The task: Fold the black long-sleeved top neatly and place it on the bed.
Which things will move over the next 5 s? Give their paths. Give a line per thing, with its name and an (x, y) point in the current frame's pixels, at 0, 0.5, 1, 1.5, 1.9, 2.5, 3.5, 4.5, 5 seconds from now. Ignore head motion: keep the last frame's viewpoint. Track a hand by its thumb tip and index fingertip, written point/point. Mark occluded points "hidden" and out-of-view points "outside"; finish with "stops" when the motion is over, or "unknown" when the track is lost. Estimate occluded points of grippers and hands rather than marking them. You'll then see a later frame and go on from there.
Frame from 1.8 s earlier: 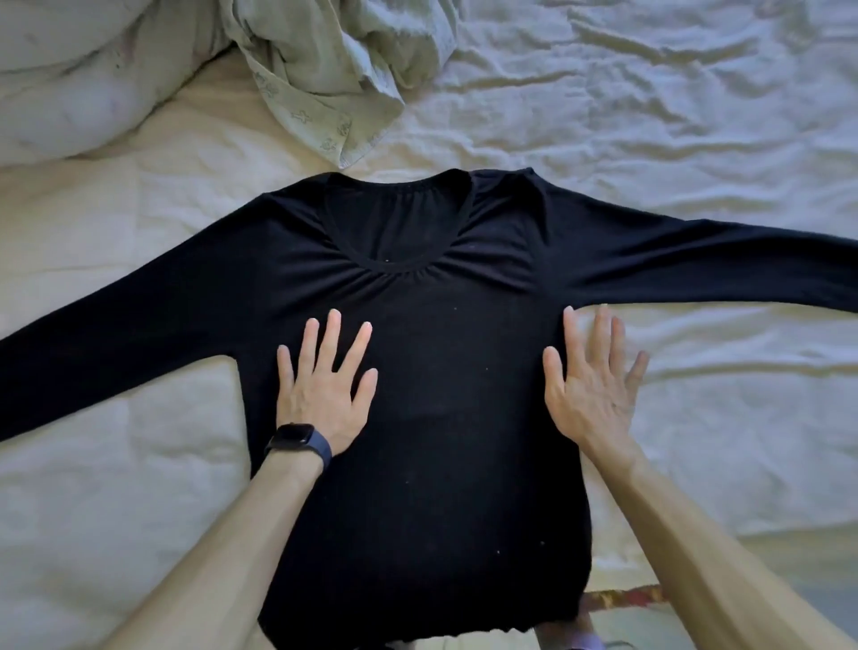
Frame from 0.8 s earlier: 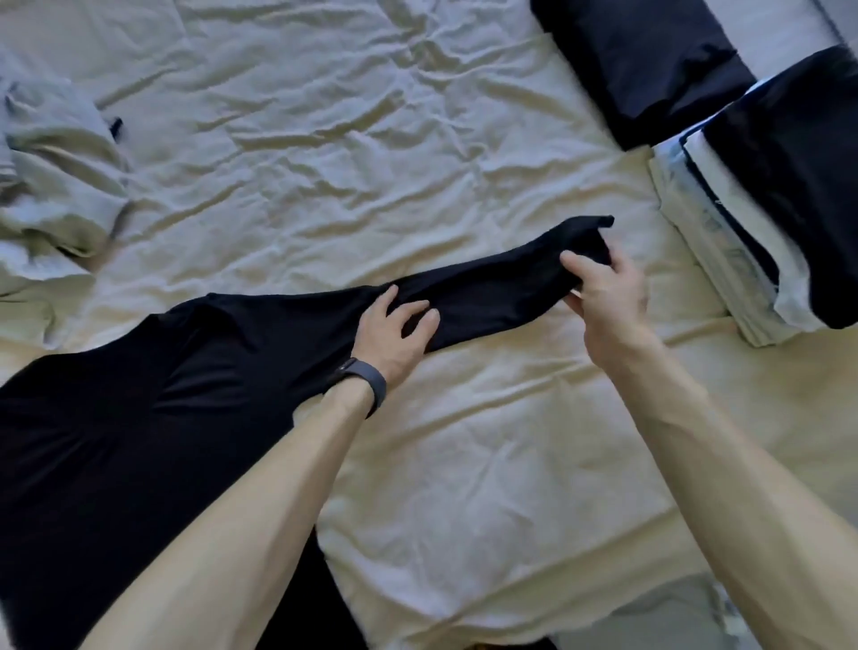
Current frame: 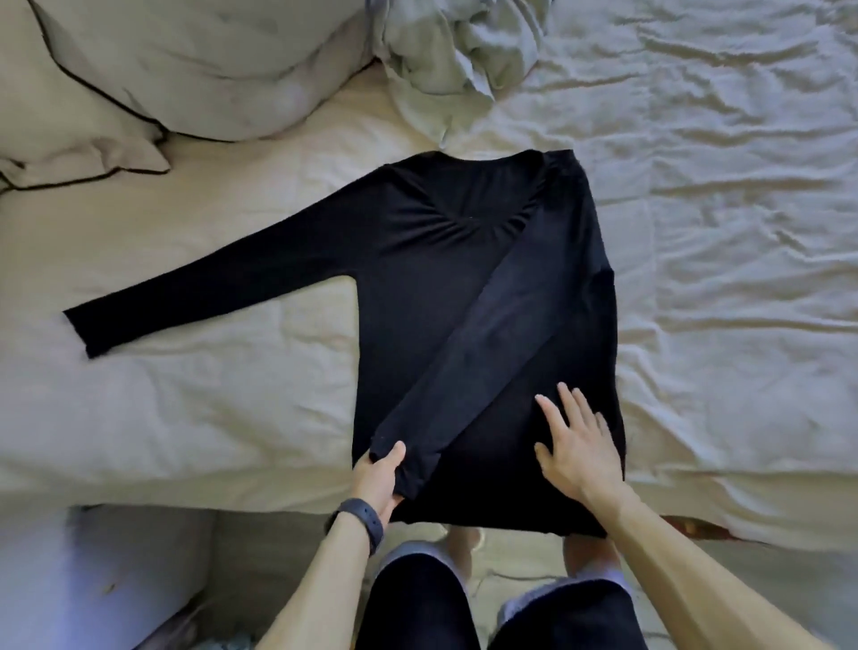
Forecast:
black long-sleeved top: (483, 342) (475, 343) (507, 321) (510, 306) (505, 309) (477, 316) (437, 306) (464, 339) (491, 343)
left hand: (405, 445)/(402, 441) (448, 356)/(438, 333) (572, 172)/(546, 164) (582, 173)/(572, 170) (589, 174)/(574, 165) (498, 390)/(497, 346) (118, 325)/(134, 340) (421, 365)/(419, 337) (411, 394)/(403, 364)
right hand: (538, 440)/(543, 392) (566, 326)/(577, 327) (600, 256)/(589, 262) (606, 261)/(598, 267) (616, 262)/(607, 268) (526, 258)/(544, 222) (264, 358)/(269, 320) (518, 395)/(503, 366) (593, 463)/(590, 453)

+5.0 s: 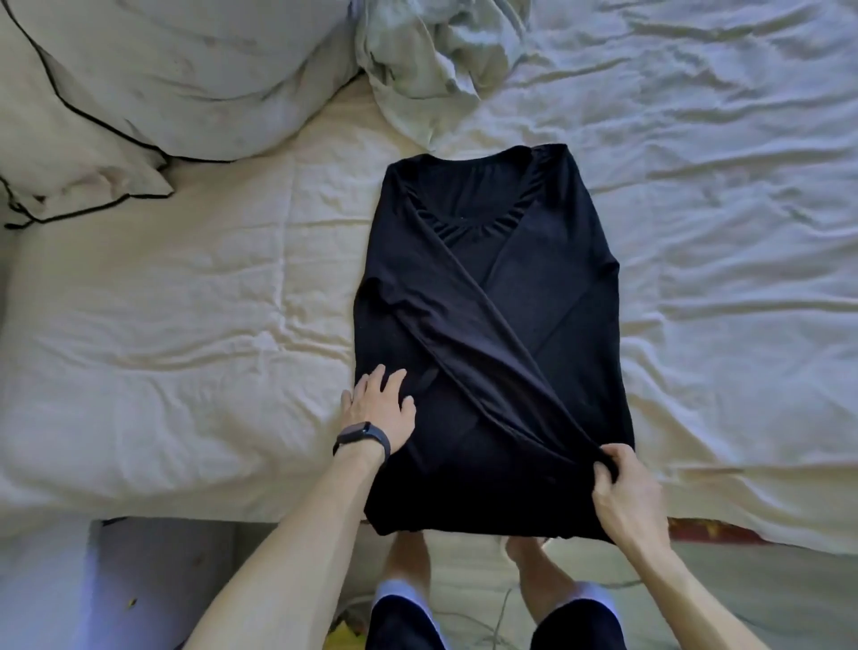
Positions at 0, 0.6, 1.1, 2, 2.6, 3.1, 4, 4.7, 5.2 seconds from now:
black long-sleeved top: (489, 342) (476, 346) (453, 317) (457, 327) (471, 327) (474, 326) (483, 363) (478, 487) (479, 360)
left hand: (408, 396)/(400, 366) (373, 313)/(352, 291) (338, 293)/(338, 292) (348, 281)/(356, 276) (340, 261)/(343, 270) (417, 314)/(414, 277) (381, 534)/(377, 546) (285, 636)/(286, 624) (350, 373)/(347, 376)
right hand: (599, 462)/(596, 451) (454, 309)/(475, 284) (404, 178)/(405, 178) (424, 253)/(429, 239) (468, 312)/(496, 278) (512, 378)/(536, 338) (611, 556)/(612, 555) outside (621, 390)/(621, 379)

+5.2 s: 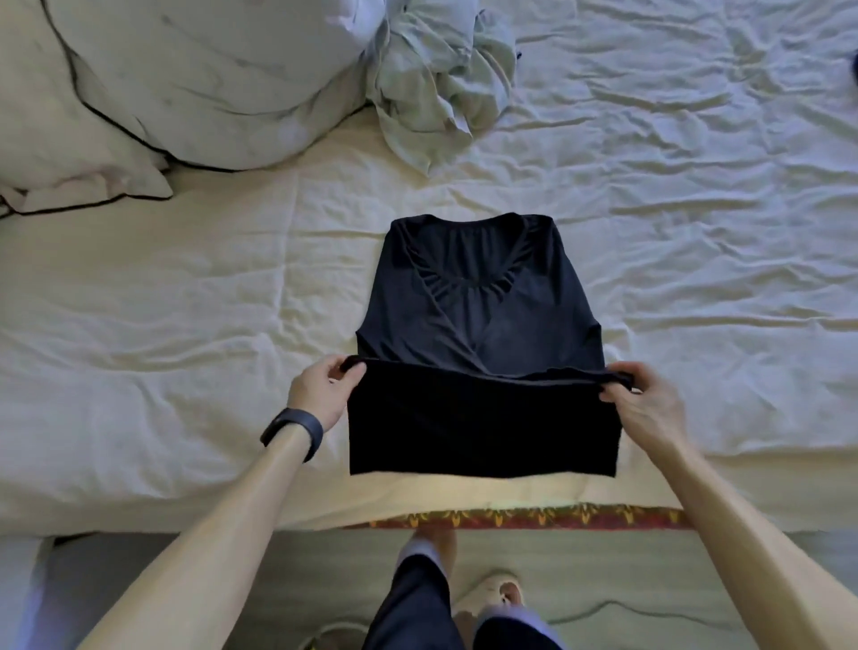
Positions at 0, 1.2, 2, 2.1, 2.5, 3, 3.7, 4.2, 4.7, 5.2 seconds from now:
black long-sleeved top: (480, 355) (474, 295) (469, 292) (469, 292) (469, 292) (469, 292) (463, 287) (459, 287) (420, 304) (414, 304)
left hand: (360, 366)/(356, 369) (369, 217)/(362, 228) (441, 306)/(436, 276) (410, 295)/(404, 266) (421, 241)/(416, 217) (552, 350)/(543, 316) (519, 317)/(518, 318) (529, 314)/(531, 314) (370, 365)/(373, 368) (357, 376)/(360, 381)
right hand: (600, 381)/(601, 371) (576, 207)/(574, 215) (488, 277)/(493, 250) (519, 255)/(530, 232) (503, 244)/(513, 218) (570, 325)/(572, 295) (610, 279)/(606, 294) (555, 238)/(558, 235) (397, 242)/(404, 220) (365, 246)/(376, 231)

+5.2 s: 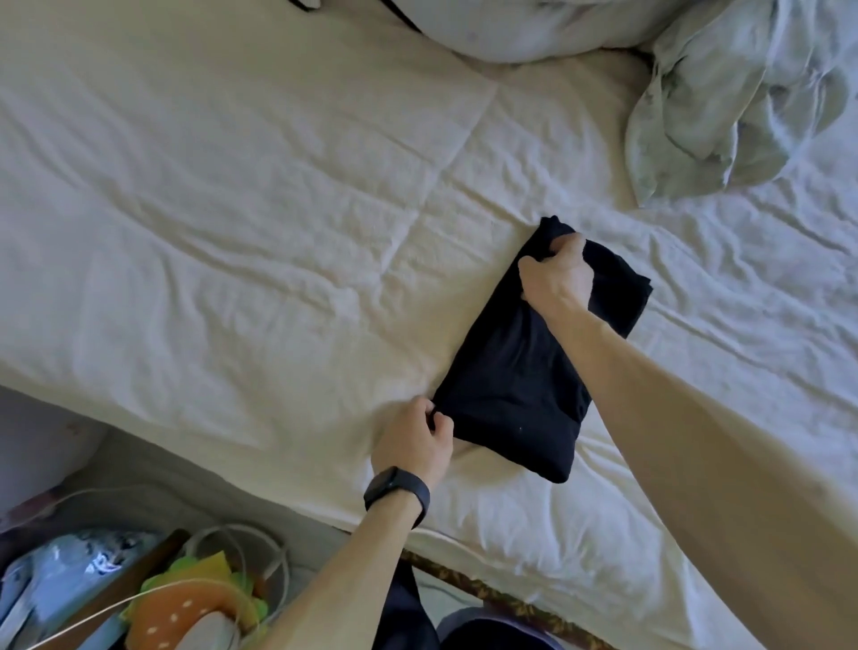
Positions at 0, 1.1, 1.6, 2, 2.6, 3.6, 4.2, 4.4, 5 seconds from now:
black long-sleeved top: (534, 355) (528, 353) (519, 467) (487, 583) (520, 499) (506, 472) (750, 608) outside hidden
left hand: (435, 412)/(436, 420) (458, 396)/(442, 402) (444, 519)/(440, 520) (389, 648)/(404, 616) (494, 448)/(478, 450) (477, 426)/(462, 427) (746, 545)/(729, 512) unknown
right hand: (531, 263)/(549, 247) (551, 447)/(532, 455) (562, 581)/(556, 584) outside (611, 521)/(594, 514) (573, 468)/(569, 469) outside unknown

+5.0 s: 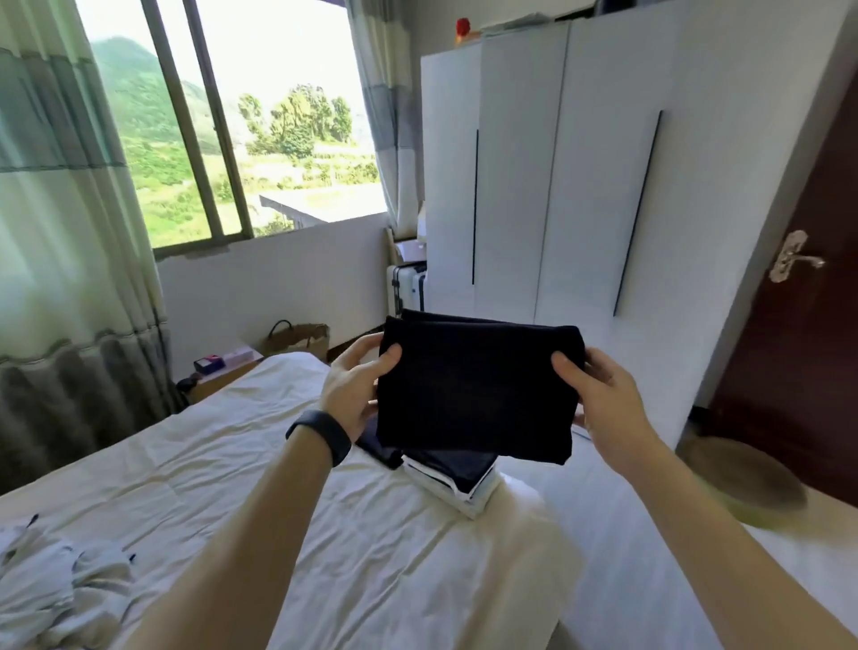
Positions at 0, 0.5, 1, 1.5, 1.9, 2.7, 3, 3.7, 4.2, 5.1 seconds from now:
black long-sleeved top: (479, 389) (568, 339) (617, 327) (555, 331) (503, 337) (399, 393) (386, 426) (374, 434) stops
left hand: (399, 349)/(400, 339) (514, 305)/(514, 303) (577, 303)/(577, 302) (524, 323)/(521, 327) (480, 336)/(478, 341) (402, 407)/(401, 417) (392, 438)/(393, 449) (392, 425)/(372, 435) (390, 425)/(371, 435) (535, 386)/(523, 396)
right hand: (554, 358)/(550, 350) (626, 311)/(625, 312) (662, 303)/(658, 305) (573, 302)/(569, 303) (506, 307)/(504, 311) (376, 370)/(376, 374) (358, 405)/(355, 410) (372, 422)/(356, 426) (371, 426)/(355, 428) (484, 336)/(481, 340)

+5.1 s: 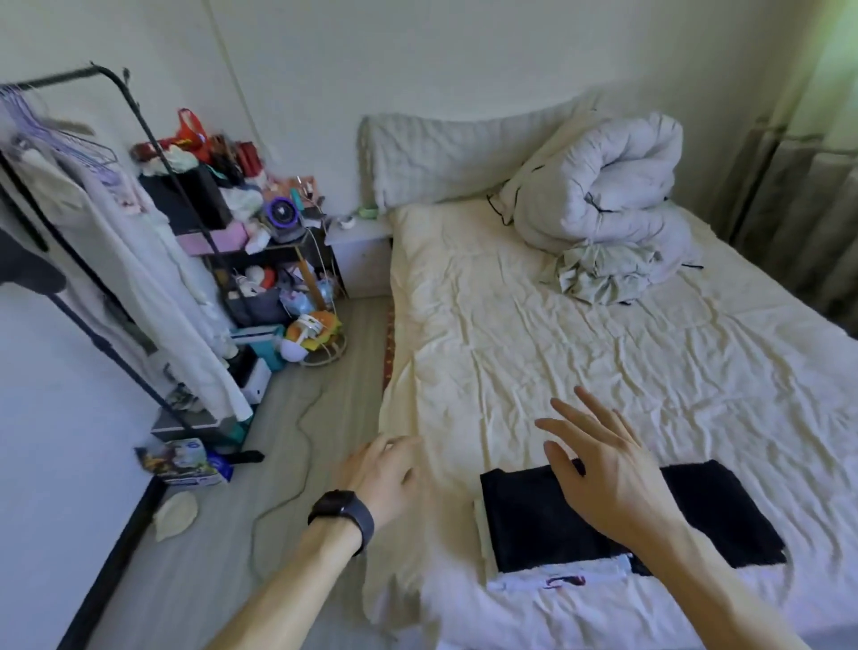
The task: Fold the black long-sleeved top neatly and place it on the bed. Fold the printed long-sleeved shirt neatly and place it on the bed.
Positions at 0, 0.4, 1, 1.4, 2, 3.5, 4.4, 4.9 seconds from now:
pale green printed shirt: (603, 271) (603, 271) (603, 271) (603, 271) (603, 271) (595, 283) (462, 261) (451, 247)
left hand: (412, 465)/(418, 435) (244, 350)/(250, 327) (264, 224)/(275, 208) (351, 165)/(363, 155) (397, 133)/(410, 128) (498, 263)/(511, 257) (419, 254)/(421, 252) (451, 224)/(462, 234)
right hand: (550, 443)/(536, 421) (343, 329)/(339, 310) (314, 229)/(321, 217) (387, 173)/(396, 162) (418, 136)/(424, 125) (542, 277)/(549, 278) (458, 250)/(466, 273) (449, 237)/(448, 238)

